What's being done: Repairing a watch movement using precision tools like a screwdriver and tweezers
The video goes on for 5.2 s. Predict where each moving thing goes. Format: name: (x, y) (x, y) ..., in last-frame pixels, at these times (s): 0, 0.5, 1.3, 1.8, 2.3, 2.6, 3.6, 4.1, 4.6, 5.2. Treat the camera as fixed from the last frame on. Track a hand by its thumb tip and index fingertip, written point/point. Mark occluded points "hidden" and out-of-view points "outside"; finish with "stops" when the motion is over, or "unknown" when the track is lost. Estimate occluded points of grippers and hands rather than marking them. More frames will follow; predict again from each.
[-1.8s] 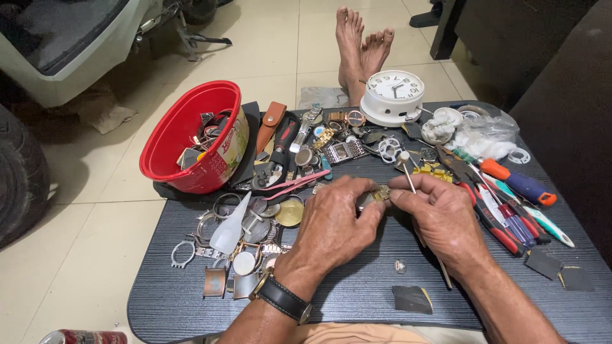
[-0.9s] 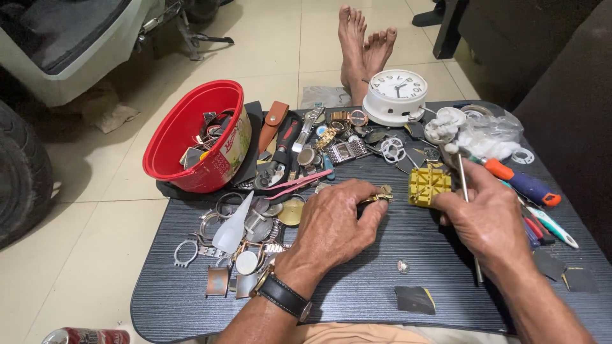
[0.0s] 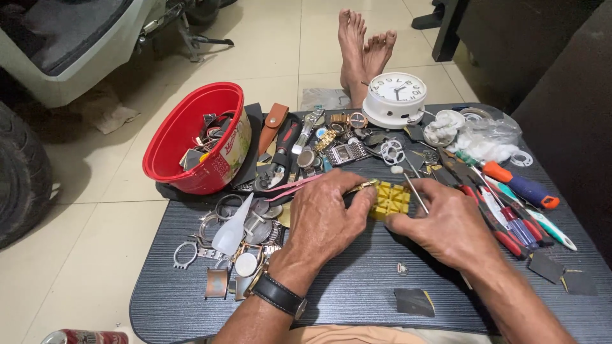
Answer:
gold metal-band wristwatch: (361, 186) (363, 193) (362, 203) (363, 205) (364, 207) (364, 203) (355, 200) (352, 195) (354, 193) (362, 197)
small watchmaker's hammer: (426, 208) (422, 201) (405, 204) (406, 201) (408, 197) (405, 198) (411, 200) (411, 200) stops
yellow watch band holder block: (391, 201) (381, 196) (378, 196) (381, 197) (380, 194) (382, 192) stops
left hand: (366, 194)/(364, 190) (367, 200)/(368, 189) (371, 213)/(367, 198) (371, 212)/(368, 201) (367, 215)/(361, 207) (368, 212)/(361, 209) (364, 204)/(363, 195) (356, 203)/(357, 196) (366, 196)/(360, 203) (362, 207)/(359, 214)
right hand: (396, 226)/(407, 193) (395, 204)/(398, 191) (383, 204)/(382, 196) (382, 202)/(379, 198) (386, 198)/(379, 196) (382, 201)/(378, 205) (383, 205)/(384, 197) (382, 203)/(385, 196) (383, 204)/(387, 196) (387, 200)/(391, 195)

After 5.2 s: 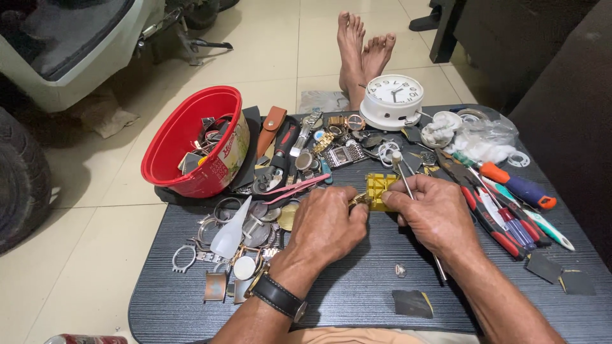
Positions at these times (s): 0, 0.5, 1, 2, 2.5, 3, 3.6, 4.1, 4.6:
gold metal-band wristwatch: (360, 199) (355, 186) (369, 197) stops
left hand: (360, 209)/(357, 216) (354, 197)/(354, 192) (367, 204)/(364, 212) (353, 188)/(355, 172) (352, 188)/(356, 171) (357, 175)/(360, 165) (367, 172)/(363, 173) (350, 171)/(334, 149) (360, 192)/(346, 169)
right hand: (385, 202)/(388, 197) (388, 199)/(392, 194) (388, 199)/(392, 193) (377, 195)/(391, 201) stops

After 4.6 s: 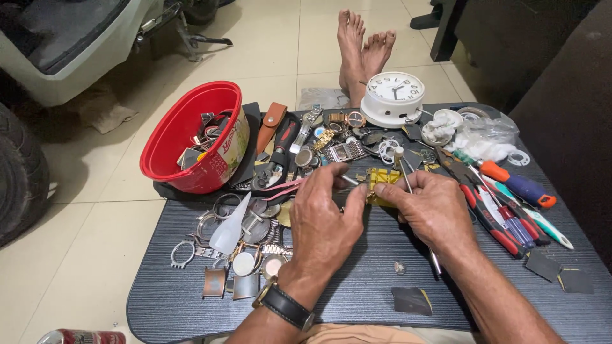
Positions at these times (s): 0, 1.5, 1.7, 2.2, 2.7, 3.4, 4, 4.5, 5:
yellow watch band holder block: (383, 186) (383, 185) (383, 185) (383, 186) (385, 186) (388, 186) (385, 185) (398, 188) (397, 187)
small steel pin punch: (350, 180) (352, 175) (352, 175) (371, 179) (372, 184) (375, 185) (373, 181) (365, 170) (347, 154)
left hand: (361, 190)/(347, 167) (361, 175)/(361, 178) (358, 174)/(361, 177) (372, 188)/(370, 186) (373, 193)/(369, 199) (376, 194)/(375, 187) (375, 192)/(372, 187) (370, 172)/(366, 176) (350, 160)/(356, 169)
right hand: (377, 190)/(392, 199) (376, 189)/(393, 199) (374, 189)/(392, 198) (381, 192)/(393, 204) (389, 183)/(395, 205) (406, 197)/(405, 190) (391, 185)/(407, 174) (401, 189)/(414, 180) (400, 190)/(413, 183)

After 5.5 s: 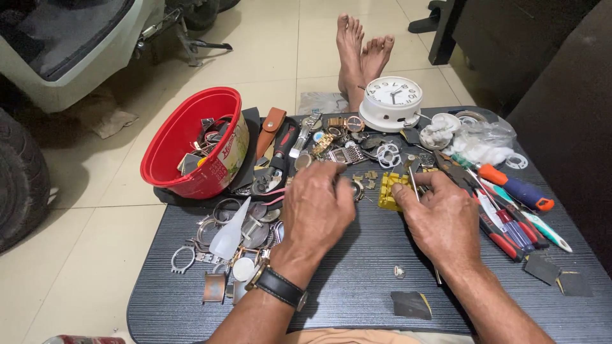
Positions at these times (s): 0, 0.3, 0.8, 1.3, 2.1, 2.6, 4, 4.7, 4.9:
gold metal-band wristwatch: (357, 190) (351, 189) (326, 142) (320, 146) (374, 192) (372, 191) (371, 187) (373, 191) (373, 193)
small watchmaker's hammer: (417, 198) (415, 199) (420, 215) (370, 215) (439, 194) (434, 192) (416, 201) stops
yellow watch band holder block: (395, 190) (394, 191) (398, 193) (398, 193) (398, 193) (398, 192) (384, 201) stops
small steel pin punch: (337, 175) (328, 164) (311, 144) (299, 149) hidden hidden hidden hidden hidden
dark sandpaper piece with yellow edge: (411, 305) (411, 305) (411, 305) (397, 306) (388, 313) stops
left hand: (342, 182)/(345, 169) (357, 199)/(345, 175) (334, 141)/(314, 125) (316, 144)/(304, 131) (380, 192)/(363, 164) (375, 201)/(373, 194) (359, 195)/(364, 173) (356, 200)/(366, 173) (358, 201)/(373, 177)
right hand: (399, 192)/(411, 186) (396, 194)/(409, 187) (401, 205)/(397, 209) (361, 210)/(362, 208) (407, 186)/(414, 172) (413, 191)/(410, 172) (395, 200)/(397, 189) (404, 200)/(401, 190) (406, 198)/(399, 189)

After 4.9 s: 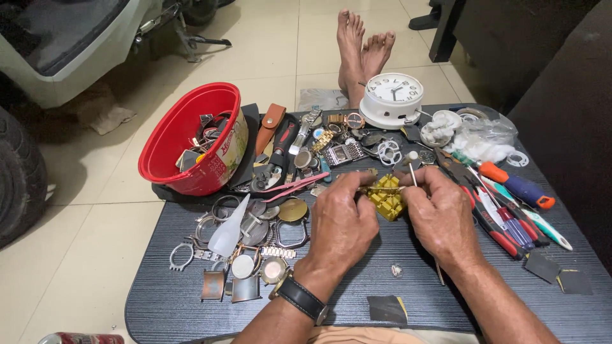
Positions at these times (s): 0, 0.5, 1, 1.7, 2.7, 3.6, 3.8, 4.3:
small watchmaker's hammer: (418, 195) (437, 192) (431, 192) (443, 198) (441, 195) (435, 195) stops
left hand: (358, 198)/(373, 173) (361, 199)/(378, 182) (360, 197)/(373, 171) (360, 195)/(343, 144) (361, 165)/(353, 154) (365, 160)/(363, 173) stops
right hand: (406, 195)/(399, 186) (416, 184)/(417, 177) (407, 191)/(408, 182) (445, 176)/(432, 169) (437, 179)/(427, 171) (430, 178)/(421, 173) stops

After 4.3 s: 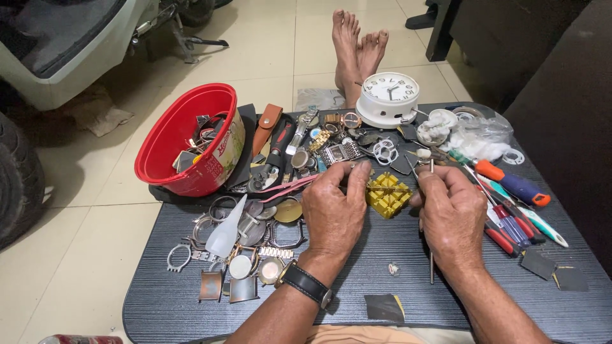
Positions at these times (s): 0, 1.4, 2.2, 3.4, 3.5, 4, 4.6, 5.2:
gold metal-band wristwatch: (377, 187) (388, 190) (390, 191) hidden hidden hidden (376, 192) (379, 191)
small watchmaker's hammer: (431, 195) (425, 181) (421, 180) (421, 196) stops
small steel pin punch: (353, 164) (377, 173) (378, 175) (378, 176) (379, 176) (378, 174) (357, 167) (362, 170)
left hand: (365, 163)/(365, 174) (382, 183)/(376, 179) (381, 184)/(376, 182) (383, 185)/(380, 183) (387, 184)/(382, 182) (384, 177)/(387, 170) (368, 170)/(370, 167) (371, 171)/(374, 170)
right hand: (425, 177)/(418, 173) (413, 170)/(409, 164) (411, 170)/(403, 156) (396, 190)/(407, 190) (396, 188)/(406, 187) (386, 190)/(402, 190) (394, 186)/(403, 194) (397, 187)/(405, 196)

